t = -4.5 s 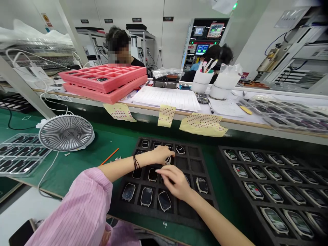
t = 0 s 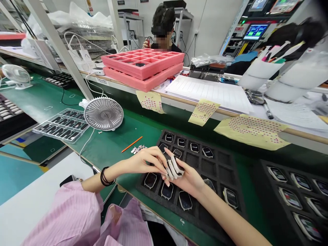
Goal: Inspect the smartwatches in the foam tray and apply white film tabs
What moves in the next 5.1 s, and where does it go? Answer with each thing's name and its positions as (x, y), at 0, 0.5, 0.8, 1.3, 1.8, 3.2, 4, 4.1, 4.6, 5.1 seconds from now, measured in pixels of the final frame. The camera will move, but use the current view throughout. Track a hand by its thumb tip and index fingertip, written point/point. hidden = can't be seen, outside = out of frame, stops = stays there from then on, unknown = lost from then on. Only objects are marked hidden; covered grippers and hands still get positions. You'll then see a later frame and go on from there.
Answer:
stack of silver smartwatches: (174, 169) (174, 172) (171, 173) (166, 172) (168, 170) (179, 160) (174, 161) (172, 162) (169, 175) (169, 178)
left hand: (164, 173)/(167, 176) (165, 174)/(166, 177) (166, 179)/(162, 172) (149, 146)/(146, 146) (140, 149)/(138, 151) (167, 166)/(171, 150) (139, 154)/(137, 153) (145, 155)/(145, 153) (169, 171)/(169, 175) (170, 171)/(169, 173)
right hand: (174, 158)/(164, 147) (173, 161)/(161, 149) (170, 164)/(162, 150) (166, 165)/(163, 150) (169, 161)/(164, 149) (180, 158)/(189, 143) (177, 155)/(178, 142) (176, 155)/(172, 143) (171, 162)/(162, 168) (172, 166)/(162, 172)

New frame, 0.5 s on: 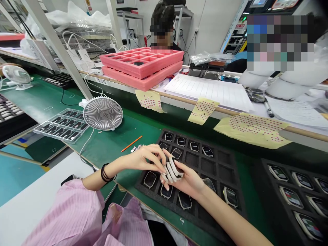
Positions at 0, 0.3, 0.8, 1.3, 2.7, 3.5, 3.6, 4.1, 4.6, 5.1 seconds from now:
stack of silver smartwatches: (173, 172) (170, 173) (165, 172) (168, 170) (178, 160) (173, 160) (171, 162) (168, 174) (167, 178) (167, 180)
left hand: (164, 173)/(165, 177) (165, 178)/(161, 171) (148, 146)/(146, 145) (139, 148)/(138, 150) (166, 165)/(170, 149) (138, 153)/(136, 153) (144, 154)/(144, 152) (167, 171)/(168, 175) (168, 170)/(167, 173) (170, 177)/(167, 174)
right hand: (172, 160)/(160, 149) (169, 163)/(161, 149) (165, 165)/(162, 150) (168, 160)/(163, 148) (179, 157)/(188, 143) (176, 154)/(177, 141) (175, 155)/(171, 142) (170, 162)/(161, 168) (170, 166)/(160, 171) (168, 167)/(160, 172)

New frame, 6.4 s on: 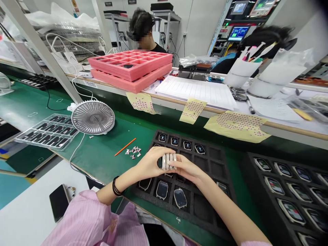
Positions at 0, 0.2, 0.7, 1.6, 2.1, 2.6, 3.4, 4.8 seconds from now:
stack of silver smartwatches: (168, 161) (168, 163) (170, 162) (173, 153) (175, 151) (207, 146) (208, 150) hidden
left hand: (174, 171)/(175, 155) (171, 168)/(177, 156) (172, 172)/(178, 155) (159, 156)/(164, 147) (159, 156)/(164, 146) (186, 156)/(194, 149) (189, 157)/(196, 152) (204, 166)/(206, 152)
right hand: (167, 163)/(163, 158) (168, 168)/(165, 159) (166, 166)/(166, 160) (166, 158)/(166, 151) (168, 156)/(169, 148) (198, 150)/(201, 146) (200, 152)/(207, 155) (215, 140)/(213, 140)

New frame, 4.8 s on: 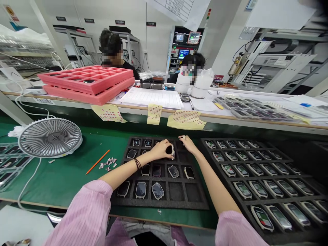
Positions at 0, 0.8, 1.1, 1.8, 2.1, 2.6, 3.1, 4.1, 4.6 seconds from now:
stack of smartwatches with yellow mark: hidden hidden hidden (133, 152) (132, 152) (130, 170) (131, 169) (148, 171) (147, 174)
left hand: (174, 158)/(173, 147) (159, 158)/(161, 151) (143, 158)/(148, 151) (128, 157)/(139, 149) (130, 156)/(138, 148) (126, 175)/(137, 165) (128, 172)/(137, 164) (147, 173)/(156, 163) (144, 175)/(152, 163)
right hand: (179, 136)/(178, 136) (167, 141)/(165, 136) (148, 162)/(145, 157) (140, 189)/(142, 188) (140, 187)/(142, 187) (140, 188)/(142, 187) (139, 200)/(141, 195) (140, 196)/(138, 195) (148, 173)/(150, 159)

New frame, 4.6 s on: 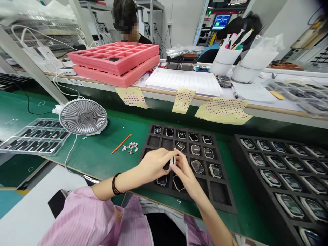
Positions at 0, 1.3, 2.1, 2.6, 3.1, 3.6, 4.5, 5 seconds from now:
stack of smartwatches with yellow mark: (170, 164) (163, 163) (163, 168) (158, 180) (160, 170) (167, 164) (172, 161) (171, 162)
left hand: (166, 164)/(175, 154) (129, 151)/(131, 152) (152, 171)/(154, 176) (149, 190)/(147, 174) (138, 145)/(135, 146) (139, 143)/(137, 145) (162, 165)/(171, 155) (130, 147)/(130, 148)
right hand: (172, 164)/(173, 149) (167, 155)/(158, 150) (165, 159)/(154, 155) (155, 176)/(152, 162) (160, 165)/(160, 151) (169, 160)/(169, 146) (170, 162)/(177, 149) (170, 161)/(173, 149)

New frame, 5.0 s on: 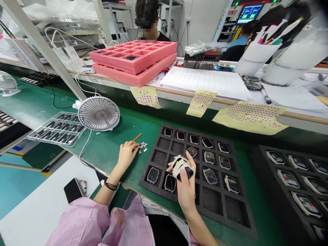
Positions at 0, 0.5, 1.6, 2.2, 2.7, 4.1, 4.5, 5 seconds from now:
stack of smartwatches with yellow mark: (182, 168) (181, 168) (181, 165) (180, 166) (179, 166) (182, 166) (178, 167) (178, 177)
left hand: (139, 146)/(139, 147) (159, 155)/(160, 156) (171, 173)/(180, 165) (140, 151)/(140, 152) (173, 165)/(173, 169) (175, 175)/(187, 157) (171, 167)/(184, 156) (181, 184)/(192, 170)
right hand: (182, 167)/(186, 154) (183, 170)/(187, 154) (178, 166)/(189, 153) (181, 165)/(186, 151) (179, 168)/(185, 152) (176, 161)/(193, 145) (169, 168)/(184, 145) (175, 180)/(173, 166)

